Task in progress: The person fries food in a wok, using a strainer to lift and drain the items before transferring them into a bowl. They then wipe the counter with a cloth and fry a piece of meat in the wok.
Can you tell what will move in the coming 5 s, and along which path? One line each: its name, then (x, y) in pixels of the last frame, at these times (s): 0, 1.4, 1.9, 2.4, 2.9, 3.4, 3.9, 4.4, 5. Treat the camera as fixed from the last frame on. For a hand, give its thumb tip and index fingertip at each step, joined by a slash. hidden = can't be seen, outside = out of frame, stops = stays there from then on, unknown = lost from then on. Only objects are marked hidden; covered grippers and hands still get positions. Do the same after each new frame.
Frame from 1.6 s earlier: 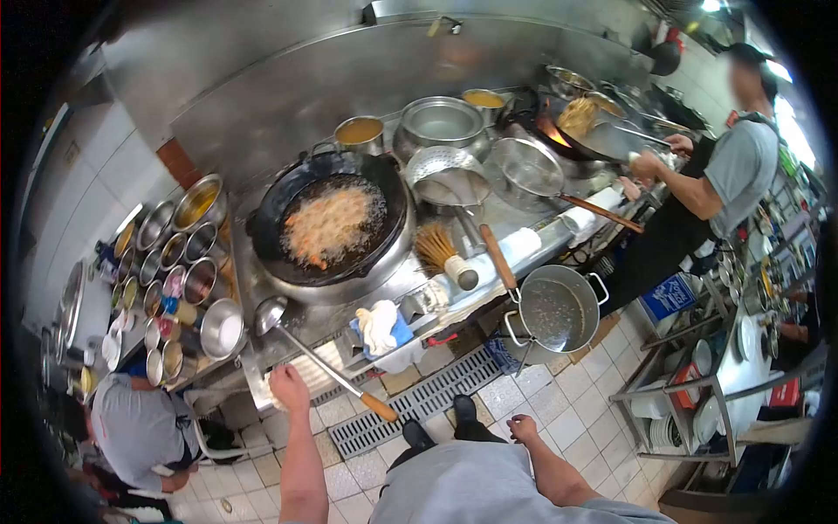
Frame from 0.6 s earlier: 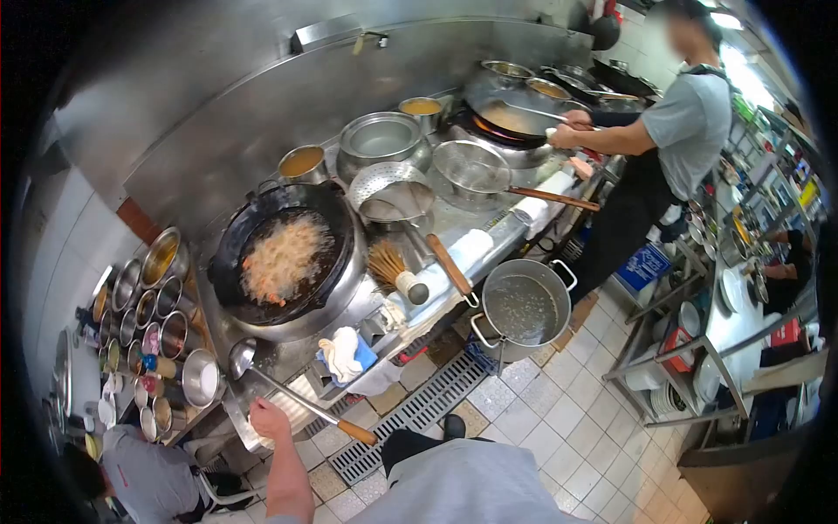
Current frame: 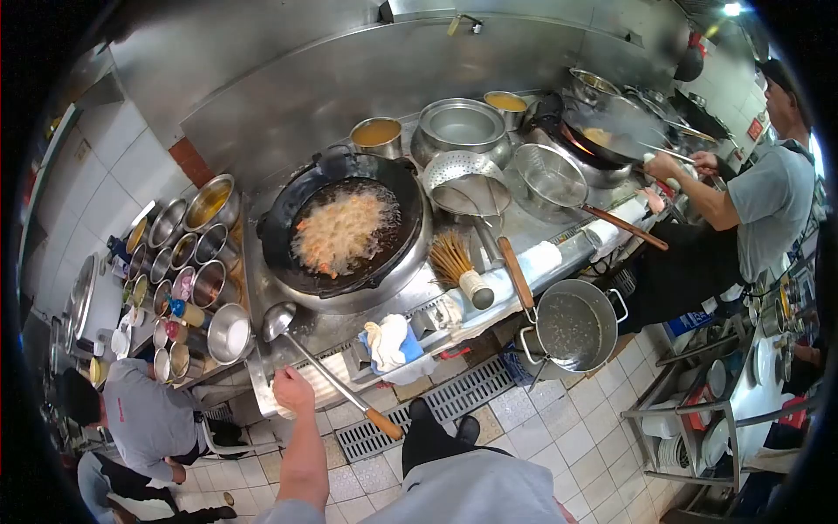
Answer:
wire mesh strainer with wooden handle: (473, 198) (473, 198) (473, 198) (473, 198) (473, 198) (473, 198) (473, 198) (473, 198) (450, 143)
right hand: (540, 469)/(533, 473) (545, 485)/(534, 490) (545, 475)/(535, 482) (545, 475)/(534, 482) (545, 499)/(532, 506) (548, 495)/(536, 503) (547, 472)/(538, 485) (542, 381)/(543, 383) (511, 283)/(517, 257)

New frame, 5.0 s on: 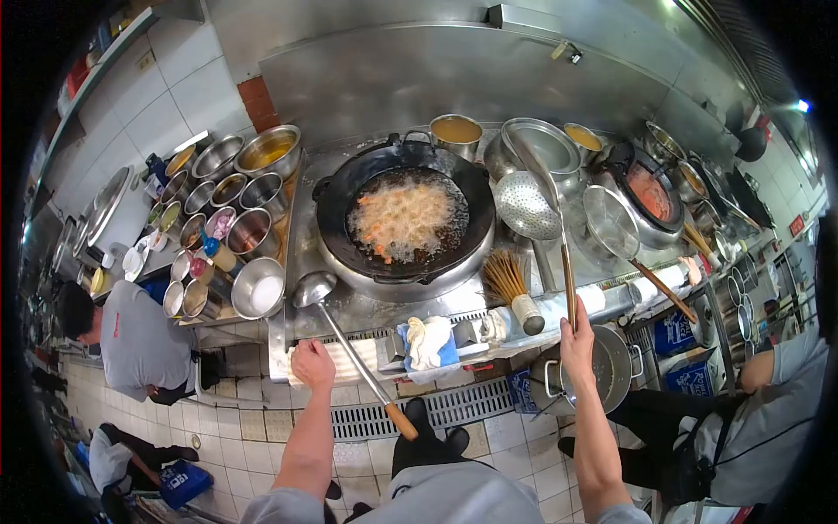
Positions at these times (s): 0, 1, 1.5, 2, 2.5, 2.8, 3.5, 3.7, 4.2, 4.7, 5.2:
wire mesh strainer with wooden handle: (534, 165) (400, 191) (387, 195) (366, 213) (364, 200) (374, 178) (386, 182) (405, 167) (402, 185) (436, 199) (443, 169)
left hand: (314, 342)/(314, 349) (315, 342)/(313, 349) (315, 343)/(313, 351) (315, 342)/(314, 351) (315, 343)/(315, 352) (315, 343)/(314, 352) (316, 343)/(315, 352) (316, 342)/(316, 351) (315, 343)/(314, 352) (320, 331)/(322, 334) (417, 278)/(404, 286)
right hand: (567, 319)/(579, 295) (472, 294)/(465, 282) (491, 343)/(495, 310) (482, 370)/(485, 334) (438, 316)/(444, 281) (448, 322)/(458, 285) (462, 309)/(467, 281) (467, 309)/(476, 278) (468, 321)/(477, 293) (482, 343)/(494, 313) (499, 332)/(511, 297)

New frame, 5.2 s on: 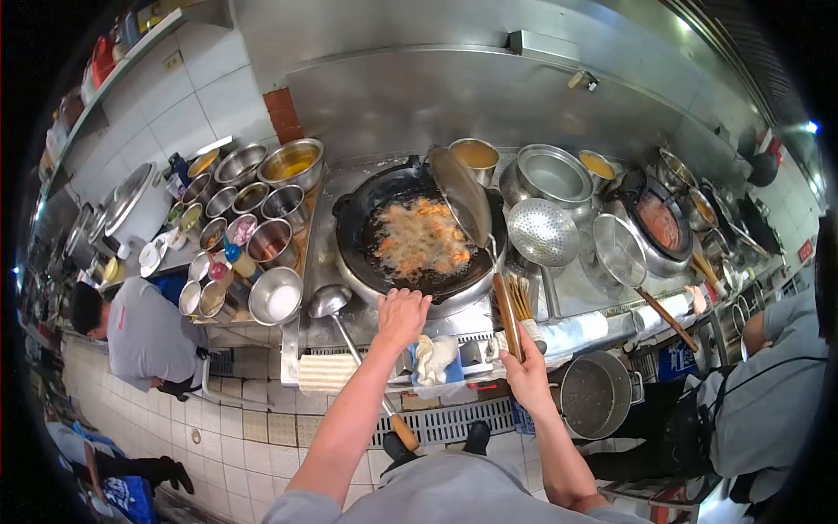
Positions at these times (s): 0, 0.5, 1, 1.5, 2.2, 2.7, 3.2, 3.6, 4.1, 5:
wire mesh strainer with wooden handle: (460, 195) (430, 204) (440, 207) (453, 198) (458, 216) (455, 205) (470, 208) (430, 218) (517, 186) (552, 252)
crumpled white cloth: (435, 358) (435, 358) (439, 349) (413, 291) (371, 322) (340, 367) stops
folded blue cloth: (450, 372) (450, 372) (450, 372) (450, 372) (450, 372) (450, 372) (418, 344) (429, 306) (435, 308) (442, 304)
left hand: (429, 299)/(417, 306) (435, 302)/(426, 302) (446, 367)/(439, 344) (426, 305)/(408, 278) (388, 331)/(363, 320) (421, 375)/(407, 343) (396, 345)/(402, 340) (443, 319)/(434, 294) (443, 303)/(425, 309) (447, 298)/(428, 302)
right hand: (502, 354)/(515, 322) (491, 323)/(498, 295) (504, 344)/(515, 315) (513, 345)/(524, 315) (519, 352)/(529, 323) (515, 347)/(525, 317) (528, 363)/(536, 337) (494, 342)/(499, 318) (545, 327)/(556, 302) (545, 373)/(530, 382)

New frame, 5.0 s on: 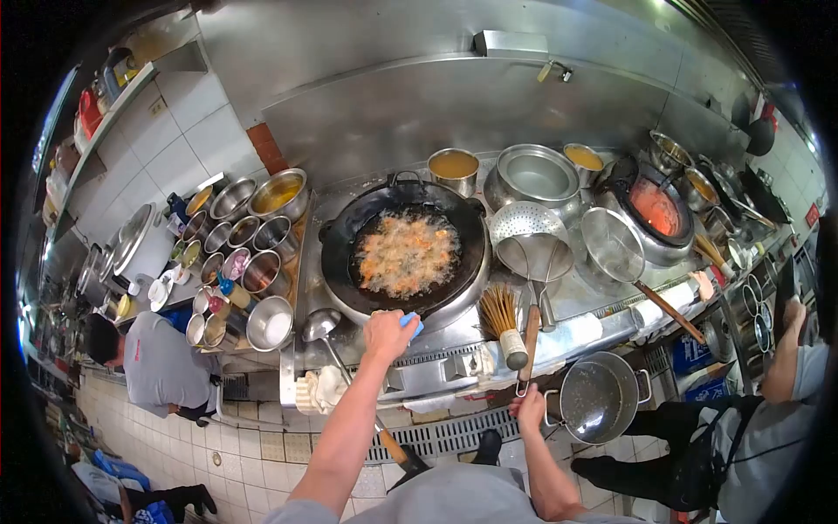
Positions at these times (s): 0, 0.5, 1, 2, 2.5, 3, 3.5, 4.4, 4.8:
wire mesh strainer with wooden handle: (536, 257) (536, 257) (536, 257) (536, 257) (536, 257) (521, 234) (405, 221) (409, 229) (428, 202)
folded blue cloth: (409, 324) (415, 302) (405, 303) (407, 308) (411, 322) (404, 330) (398, 338) (387, 342) (384, 344)
black two-handled wok: (403, 249) (407, 247) (402, 248) (403, 250) (402, 250) (395, 254) (392, 259) (382, 261) (381, 260)
right hand: (534, 383)/(520, 392) (482, 412)/(483, 402) (482, 412)/(486, 407) (483, 413)/(483, 397) (530, 394)/(518, 398) (530, 374)/(537, 373) (463, 339)/(467, 313) (470, 365)/(471, 339) (459, 330)/(463, 307)

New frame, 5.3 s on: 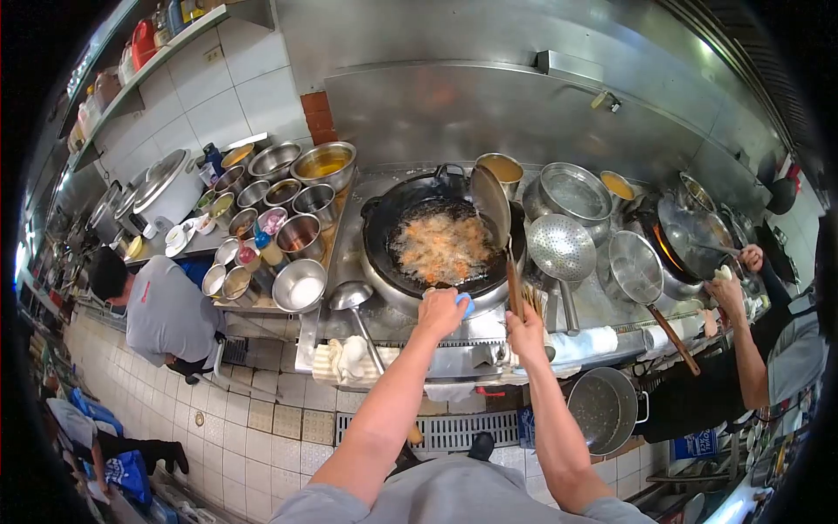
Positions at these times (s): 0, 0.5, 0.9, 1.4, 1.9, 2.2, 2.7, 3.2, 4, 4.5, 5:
wire mesh strainer with wooden handle: (491, 206) (458, 216) (433, 211) (423, 204) (422, 217) (420, 216) (425, 211) (457, 211) (430, 207) (438, 225) (446, 228)
right hand: (507, 315)/(511, 300) (499, 339)/(498, 323) (480, 324)/(481, 304) (484, 332)/(490, 307) (484, 331)/(491, 307) (486, 331)/(492, 309) (484, 316)/(492, 291) (504, 327)/(515, 304) (480, 314)/(490, 290) (505, 343)/(508, 321) (503, 347)/(512, 325)

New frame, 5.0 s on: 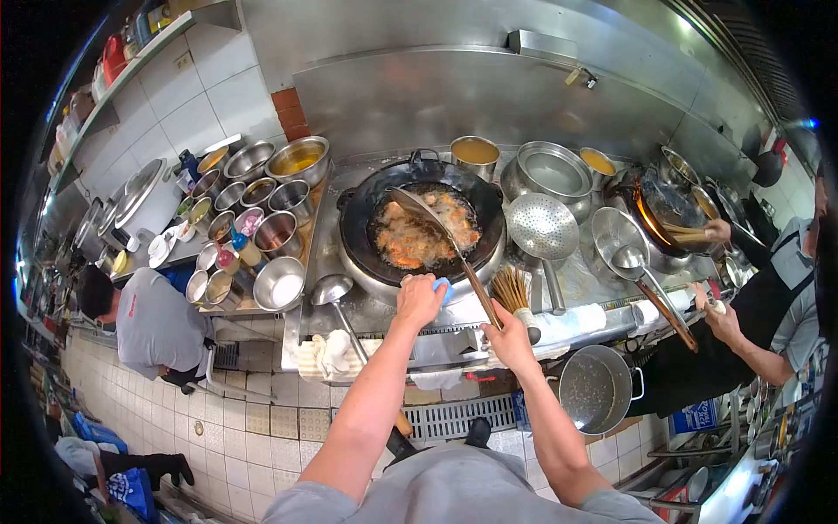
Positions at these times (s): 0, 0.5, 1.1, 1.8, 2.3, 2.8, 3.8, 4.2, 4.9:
wire mesh strainer with wooden handle: (419, 214) (423, 207) (412, 218) (435, 189) (407, 199) (437, 199) (437, 171) (495, 159) (535, 234)
folded blue cloth: (441, 290) (442, 289) (441, 290) (443, 289) (442, 288) (442, 289) (443, 289) (440, 289) (412, 336)
left hand: (445, 286)/(433, 287) (445, 286)/(433, 288) (445, 286)/(433, 287) (446, 286)/(432, 288) (445, 286)/(433, 287) (446, 285)/(433, 289) (446, 285)/(432, 288) (440, 282)/(437, 282) (396, 326)/(419, 322)
right hand: (484, 331)/(493, 308) (486, 334)/(495, 310) (481, 338)/(489, 314) (479, 298)/(487, 279) (470, 316)/(478, 290) (490, 320)/(495, 297) (478, 289)/(487, 268) (522, 295)/(533, 272) (547, 341)/(563, 319)

